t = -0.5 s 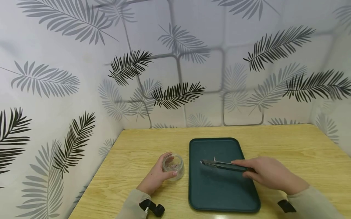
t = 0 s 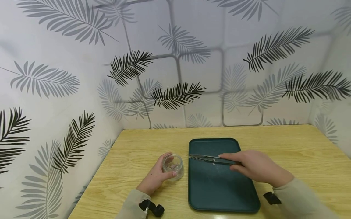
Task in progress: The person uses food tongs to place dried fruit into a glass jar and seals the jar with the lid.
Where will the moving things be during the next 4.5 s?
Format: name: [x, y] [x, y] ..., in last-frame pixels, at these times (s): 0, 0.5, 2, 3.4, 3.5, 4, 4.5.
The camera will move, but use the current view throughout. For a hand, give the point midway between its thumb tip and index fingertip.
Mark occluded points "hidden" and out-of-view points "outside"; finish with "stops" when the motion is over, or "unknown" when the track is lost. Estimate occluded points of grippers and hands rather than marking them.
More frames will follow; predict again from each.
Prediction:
metal food tongs: [216, 160] [203, 157] [211, 159] [236, 163] [235, 162] [233, 161] [235, 163]
dried fruit strip: [191, 157] [178, 155] hidden hidden hidden hidden hidden
right hand: [221, 159] [208, 156] [214, 157] [236, 161] [236, 162] [234, 160] [236, 162]

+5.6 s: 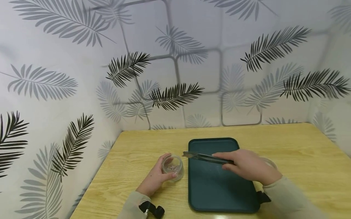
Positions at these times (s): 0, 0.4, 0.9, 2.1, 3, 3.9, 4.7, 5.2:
metal food tongs: [211, 158] [202, 161] [204, 161] [279, 153] [286, 157] stops
dried fruit strip: [185, 155] [175, 158] hidden hidden hidden hidden hidden hidden
round white jar lid: [267, 165] [267, 165] [267, 165] [267, 165] [265, 168] [258, 164] [251, 163] [239, 156]
right hand: [214, 158] [205, 159] [206, 159] [275, 149] [259, 157] [252, 161] [242, 157] [230, 150]

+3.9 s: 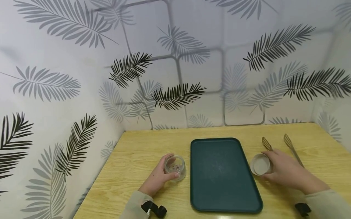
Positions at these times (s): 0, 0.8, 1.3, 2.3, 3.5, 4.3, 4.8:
round white jar lid: [261, 165] [253, 163] [242, 156] [182, 165] [180, 165] [180, 165] [176, 162]
right hand: [255, 161] [245, 157] [233, 150] [180, 160] stops

